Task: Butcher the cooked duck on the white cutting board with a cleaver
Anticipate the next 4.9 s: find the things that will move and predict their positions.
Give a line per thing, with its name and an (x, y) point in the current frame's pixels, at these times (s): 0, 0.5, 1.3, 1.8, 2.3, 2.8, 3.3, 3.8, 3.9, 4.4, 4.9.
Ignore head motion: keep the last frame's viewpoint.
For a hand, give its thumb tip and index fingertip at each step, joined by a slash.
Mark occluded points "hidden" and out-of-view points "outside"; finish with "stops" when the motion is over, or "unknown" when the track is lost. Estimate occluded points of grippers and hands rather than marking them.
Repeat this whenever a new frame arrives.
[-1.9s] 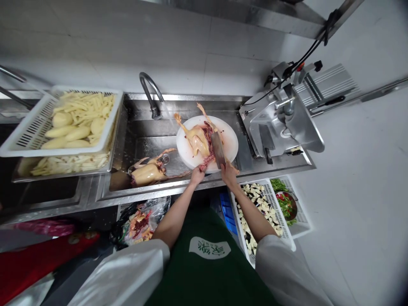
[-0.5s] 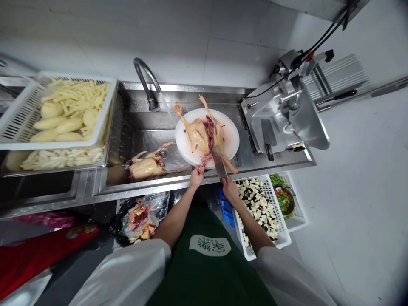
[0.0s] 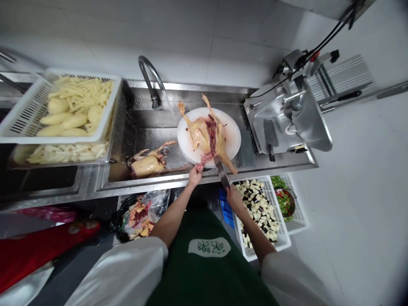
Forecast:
steel cleaver: (222, 173) (215, 152) (230, 162) (225, 159) (226, 158) (220, 161) (226, 157) (225, 161) (218, 156) (215, 149) (213, 150)
pink strip of duck offal: (203, 162) (204, 164) (210, 158) (211, 158) (211, 158) (210, 157) (211, 158) stops
left hand: (203, 166)/(203, 168) (204, 169)/(206, 170) (213, 157)/(210, 156) (211, 159)/(210, 160) (211, 159)/(210, 161) (211, 158)/(209, 161) (210, 161)/(211, 162) stops
right hand: (227, 187)/(227, 187) (227, 166)/(229, 163) (240, 173)/(240, 174) (239, 168)/(239, 169) (239, 169)/(238, 170) (232, 175)/(232, 175) (238, 170)/(238, 171) (235, 169)/(236, 170) (231, 168)/(232, 169) (227, 163)/(228, 163) (225, 161)/(227, 162)

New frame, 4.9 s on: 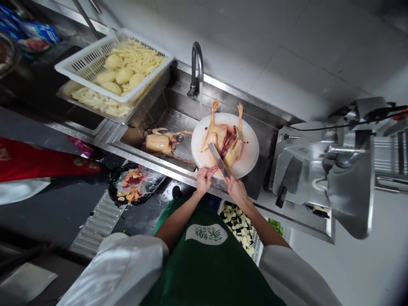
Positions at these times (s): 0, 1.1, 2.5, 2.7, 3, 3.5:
steel cleaver: (219, 161) (215, 165) (211, 164) (217, 168) (249, 170) (255, 151)
pink strip of duck offal: (211, 171) (208, 171) (89, 186) (115, 182) (115, 182) hidden
left hand: (211, 172)/(211, 174) (209, 171)/(207, 174) (107, 179)/(105, 181) (145, 173)/(145, 173) (194, 160)/(197, 161) (221, 145)/(224, 131)
right hand: (226, 178)/(227, 179) (223, 181)/(224, 180) (216, 181)/(217, 179) (225, 187)/(225, 187) (246, 189)/(245, 190) (249, 166)/(253, 162)

